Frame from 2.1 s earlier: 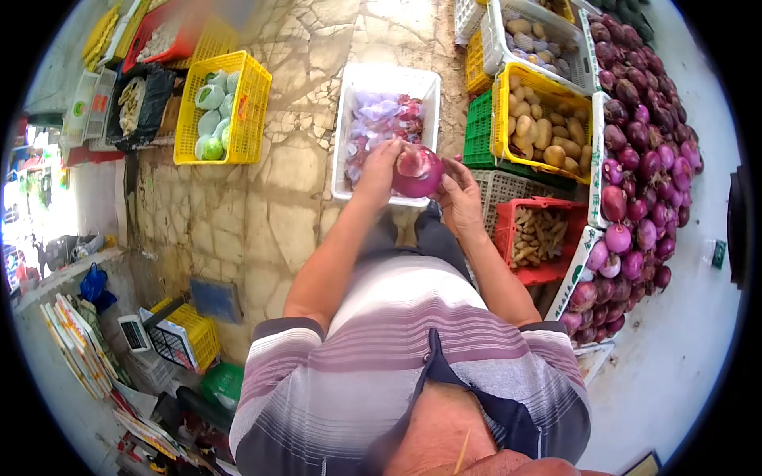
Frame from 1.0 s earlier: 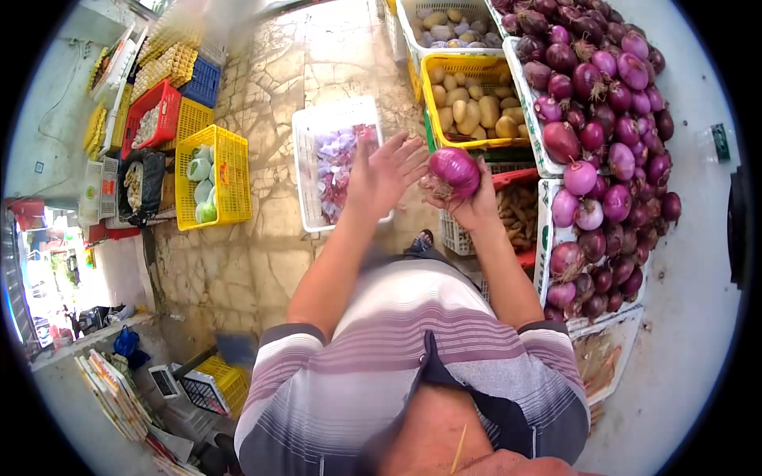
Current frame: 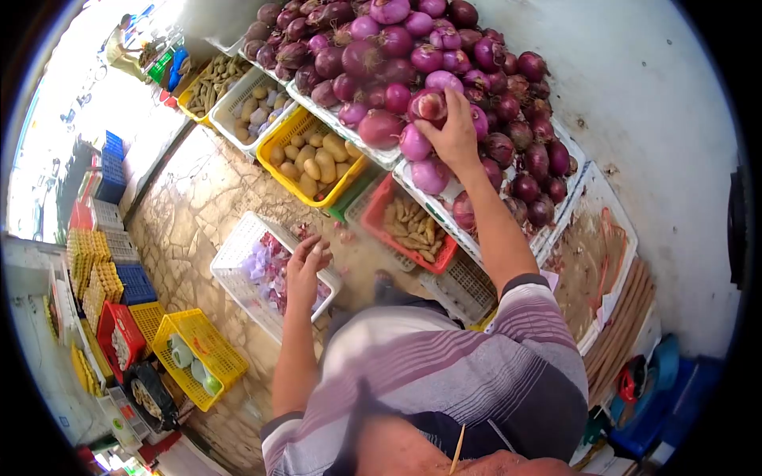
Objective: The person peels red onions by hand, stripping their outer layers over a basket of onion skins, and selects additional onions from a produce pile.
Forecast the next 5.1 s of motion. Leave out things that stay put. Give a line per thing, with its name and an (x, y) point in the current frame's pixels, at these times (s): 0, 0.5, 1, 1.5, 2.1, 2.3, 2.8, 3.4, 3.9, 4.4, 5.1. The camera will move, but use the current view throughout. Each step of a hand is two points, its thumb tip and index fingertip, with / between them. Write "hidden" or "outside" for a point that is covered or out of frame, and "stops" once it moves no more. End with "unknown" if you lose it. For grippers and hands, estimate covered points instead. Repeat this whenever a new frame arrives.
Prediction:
large red onion: (536, 159) (536, 159) (541, 154) (532, 140) (427, 167) (382, 187) (309, 213) (268, 256) (247, 277) (245, 290) (250, 307)
left hand: (317, 246)/(319, 237) (321, 248)/(323, 242) (326, 245)/(328, 242) (324, 246)/(326, 243) (403, 181)/(397, 160) (369, 185)/(362, 167) (293, 208)/(287, 198) (244, 251)/(247, 244) (224, 275)/(222, 268) (232, 291)/(220, 279) (241, 301)/(237, 287)
right hand: (420, 121)/(446, 87) (497, 161)/(515, 147) (532, 152)/(553, 147) (550, 136)/(548, 131) (454, 165)/(444, 143) (405, 180)/(396, 157) (322, 206)/(314, 180) (277, 254)/(264, 224) (248, 260)/(244, 249) (240, 268)/(238, 264) (244, 288)/(242, 282)

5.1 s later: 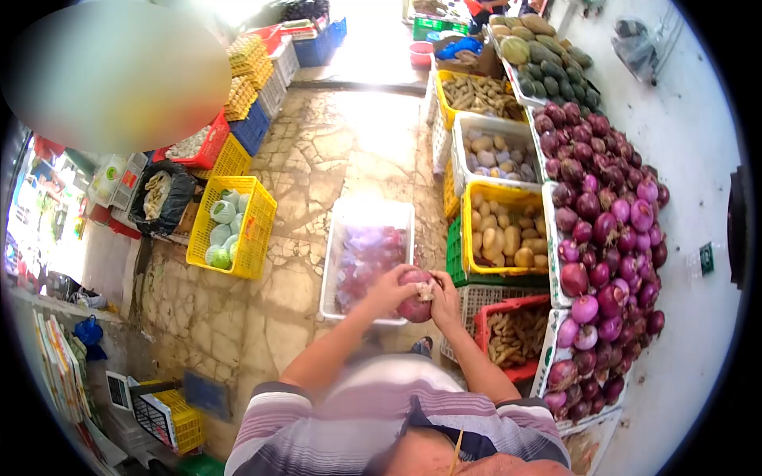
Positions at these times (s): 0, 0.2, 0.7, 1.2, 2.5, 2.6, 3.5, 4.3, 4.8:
large red onion: (416, 295) (410, 294) (384, 301) (374, 297) (368, 295) (368, 298) (343, 297) (366, 284) (366, 284)
left hand: (421, 287)/(418, 270) (412, 280)/(411, 271) (385, 279)/(388, 278) (369, 274)/(377, 276) (362, 276)/(368, 274) (363, 283)/(365, 275) (329, 285)/(334, 269) (342, 265)/(348, 261) (343, 262)/(344, 264)
right hand: (434, 281)/(431, 274) (425, 279)/(423, 271) (392, 295)/(396, 275) (385, 283)/(383, 274) (385, 272)/(387, 273) (392, 266)/(392, 270) (393, 253)/(393, 246) (368, 281)/(379, 268) (370, 285)/(382, 268)

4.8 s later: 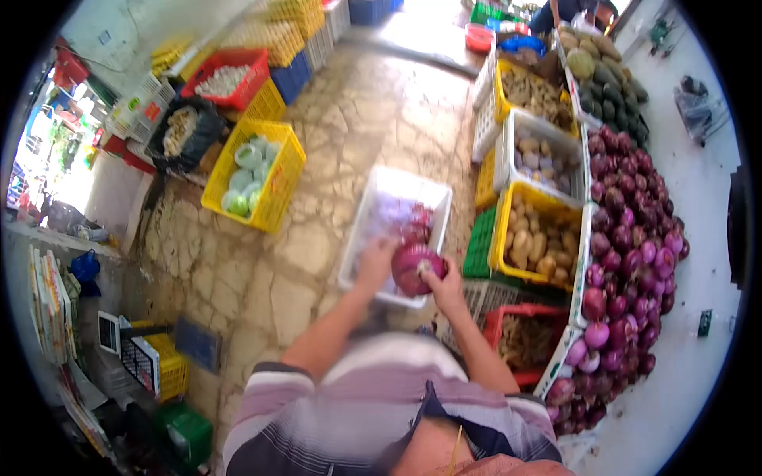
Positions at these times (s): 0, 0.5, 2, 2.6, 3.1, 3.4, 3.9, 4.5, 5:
large red onion: (417, 269) (430, 268) (561, 351) (620, 370) stops
small dark red onion: hidden hidden (582, 427) (582, 427) (580, 428) (591, 424) (595, 420) (605, 407) (605, 407)
left hand: (395, 242)/(393, 242) (386, 242)/(375, 241) (560, 343)/(562, 315) (527, 323)/(522, 319) (531, 333)/(524, 327) (517, 322)/(510, 319) (528, 325)/(520, 319) (506, 313)/(499, 310) (516, 315)/(508, 313)
right hand: (422, 272)/(436, 255) (453, 265)/(440, 257) (566, 363)/(572, 351) (609, 396)/(609, 396) (582, 419)/(584, 430) (590, 420)/(592, 425) (595, 414)/(594, 416) (599, 407)/(603, 417) (593, 425)/(597, 429)

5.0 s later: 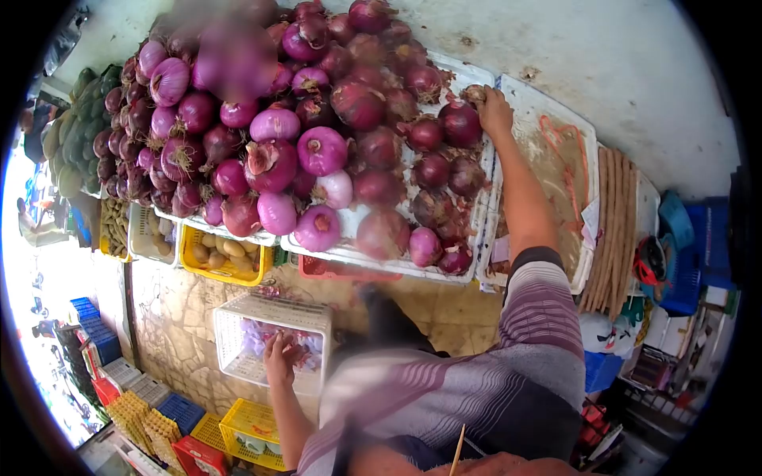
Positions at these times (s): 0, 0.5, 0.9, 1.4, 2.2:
dull dark red onion: (466, 176) (466, 176) (466, 176) (467, 171) (452, 155)
left hand: (278, 336)/(281, 332) (282, 340)/(285, 338) (280, 350)/(283, 347) (286, 335)/(289, 330) (284, 355)/(287, 350)
right hand: (477, 101)/(487, 88) (468, 82)/(480, 75) (459, 104)/(468, 95) (460, 185)/(473, 154) (470, 143)/(451, 144)

